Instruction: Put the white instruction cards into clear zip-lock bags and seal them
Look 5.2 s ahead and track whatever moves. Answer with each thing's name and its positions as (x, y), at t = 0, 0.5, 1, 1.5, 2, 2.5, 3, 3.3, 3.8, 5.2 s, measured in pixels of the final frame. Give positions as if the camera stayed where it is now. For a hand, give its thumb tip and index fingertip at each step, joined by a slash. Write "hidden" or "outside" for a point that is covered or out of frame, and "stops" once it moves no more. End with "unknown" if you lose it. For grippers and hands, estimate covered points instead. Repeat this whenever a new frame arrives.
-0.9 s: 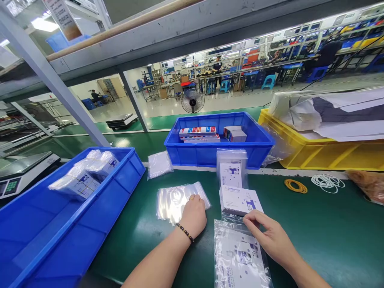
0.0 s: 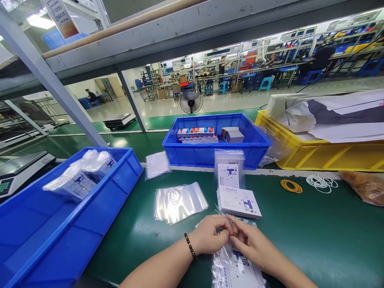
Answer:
clear zip-lock bag: (220, 242) (214, 236) (219, 240) (226, 241) (235, 256) (237, 256) (236, 260) (236, 260) (237, 260) (235, 264)
white instruction card: (239, 200) (239, 200) (239, 200) (239, 200) (239, 200) (240, 197) (245, 214) (235, 257) (237, 269) (237, 268)
left hand: (226, 233)/(231, 238) (227, 216)/(225, 228) (231, 233)/(222, 240) (223, 218)/(217, 230) (223, 234)/(220, 235) (227, 236)/(226, 237) (231, 234)/(231, 237) (235, 228)/(231, 234) (235, 229)/(226, 230) (196, 210)/(202, 209)
right hand: (230, 233)/(221, 214) (235, 232)/(221, 216) (232, 229)/(243, 246) (234, 237)/(225, 229) (240, 234)/(254, 249) (255, 204)/(252, 199) (261, 204)/(262, 200) (244, 232)/(245, 239) (241, 234)/(235, 226) (241, 218)/(241, 225)

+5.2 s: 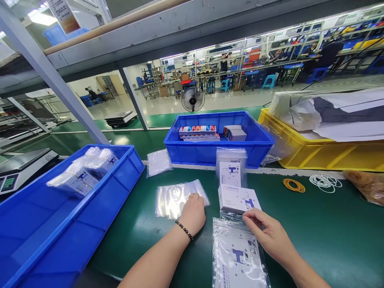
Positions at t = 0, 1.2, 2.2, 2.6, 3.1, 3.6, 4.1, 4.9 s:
clear zip-lock bag: (185, 198) (217, 235) (225, 237) (237, 254) (238, 255) (238, 258) stops
white instruction card: (240, 198) (240, 198) (240, 198) (240, 198) (242, 196) (243, 205) (233, 265) (236, 264)
left hand: (197, 207)/(203, 206) (232, 223)/(229, 234) (220, 212)/(219, 221) (226, 230)/(224, 232) (231, 237)/(228, 236) (231, 234)/(231, 237) (236, 226)/(230, 228) (233, 228)/(229, 229)
right hand: (243, 216)/(243, 223) (233, 226)/(235, 237) (236, 227)/(228, 225) (244, 229)/(259, 242) (257, 203)/(254, 198) (263, 202)/(260, 197) (242, 232)/(243, 245) (236, 224)/(245, 236)

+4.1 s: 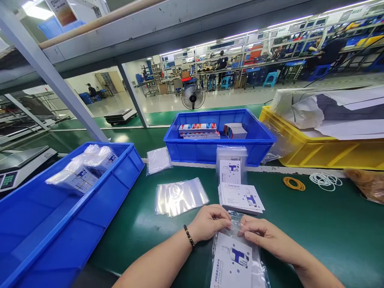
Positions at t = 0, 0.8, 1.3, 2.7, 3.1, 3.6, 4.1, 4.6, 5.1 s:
clear zip-lock bag: (233, 255) (235, 255) (235, 255) (237, 265) stops
clear zip-lock bag: hidden hidden (186, 197) (225, 238) (225, 239) (221, 235) (225, 237) (231, 240) (233, 239)
left hand: (236, 224)/(230, 225) (233, 226)/(229, 227) (235, 228)/(233, 228) (231, 217)/(229, 227) (232, 216)/(225, 224) (236, 229)/(230, 237) (237, 231)/(232, 235) (245, 240)/(230, 247) (231, 220)/(224, 233)
right hand: (242, 230)/(243, 242) (236, 222)/(244, 234) (236, 225)/(240, 233) (236, 224)/(223, 209) (231, 228)/(224, 219) (230, 233)/(240, 244) (231, 234)/(239, 243) (240, 241)/(253, 257) (234, 242)/(236, 233)

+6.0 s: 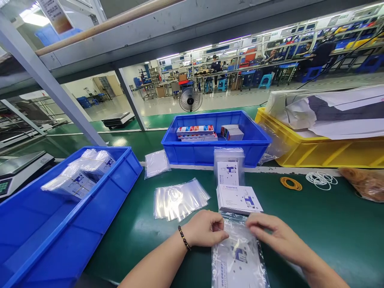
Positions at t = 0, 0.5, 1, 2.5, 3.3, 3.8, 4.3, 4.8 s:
white instruction card: (240, 198) (243, 196) (243, 230) (234, 261) (233, 264) (235, 259) stops
clear zip-lock bag: hidden hidden hidden hidden (184, 199) (184, 199) (186, 198) (219, 227)
left hand: (226, 237)/(220, 235) (229, 235)/(231, 239) (232, 234)/(233, 237) (228, 218)/(220, 222) (234, 230)/(228, 231) (207, 206)/(208, 194) (196, 204)/(200, 205) (230, 235)/(231, 240)
right hand: (249, 222)/(252, 227) (261, 198)/(264, 192) (255, 211)/(248, 211) (238, 224)/(250, 238) (231, 225)/(240, 243) (237, 225)/(235, 225) (239, 219)/(235, 218) (234, 222)/(222, 209)

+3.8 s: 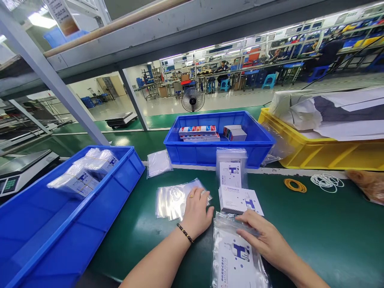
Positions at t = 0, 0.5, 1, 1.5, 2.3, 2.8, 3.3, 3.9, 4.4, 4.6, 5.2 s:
clear zip-lock bag: (185, 198) (188, 197) (222, 227) (224, 231) (240, 240) (237, 243) (233, 241) (237, 250) (240, 251) stops
white instruction card: (241, 199) (241, 199) (241, 199) (241, 199) (241, 199) (241, 199) (241, 199) (241, 199) (242, 198) (245, 197) (241, 247)
left hand: (209, 206)/(210, 195) (198, 204)/(202, 205) (232, 236)/(234, 241) (231, 217)/(227, 229) (241, 231)/(225, 240) (242, 230)/(231, 245) (228, 216)/(224, 232) (225, 233)/(220, 235) (231, 241)/(228, 241) (231, 239)/(230, 242) (236, 232)/(232, 236)
right hand: (239, 226)/(238, 225) (242, 220)/(238, 219) (236, 223)/(224, 210) (232, 234)/(221, 213) (234, 234)/(242, 251) (235, 231)/(238, 248) (231, 241)/(229, 234) (246, 232)/(261, 249) (259, 204)/(257, 201) (267, 201)/(266, 194) (250, 221)/(247, 227)

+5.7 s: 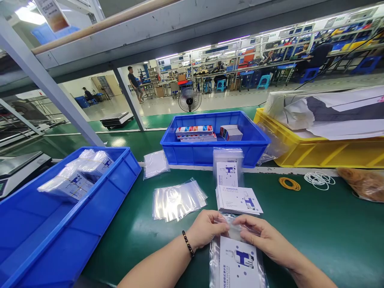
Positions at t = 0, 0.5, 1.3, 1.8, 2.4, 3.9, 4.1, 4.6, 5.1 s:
clear zip-lock bag: hidden (183, 200) (180, 199) (198, 208) (211, 237) (231, 251) (233, 250) (234, 250) (233, 253)
white instruction card: (240, 199) (240, 199) (240, 199) (240, 199) (240, 199) (240, 199) (240, 199) (247, 196) (235, 248)
left hand: (235, 228)/(226, 227) (231, 229)/(227, 231) (196, 203)/(197, 200) (207, 212)/(215, 209) (226, 215)/(227, 231) (224, 233)/(224, 234) (221, 229)/(218, 233) (226, 236)/(227, 240) (231, 231)/(230, 235)
right hand: (239, 231)/(233, 227) (232, 225)/(241, 235) (240, 218)/(239, 224) (237, 219)/(231, 219) (236, 228)/(218, 213) (239, 231)/(252, 245) (245, 223)/(251, 231) (262, 197)/(266, 191) (247, 223)/(243, 227)

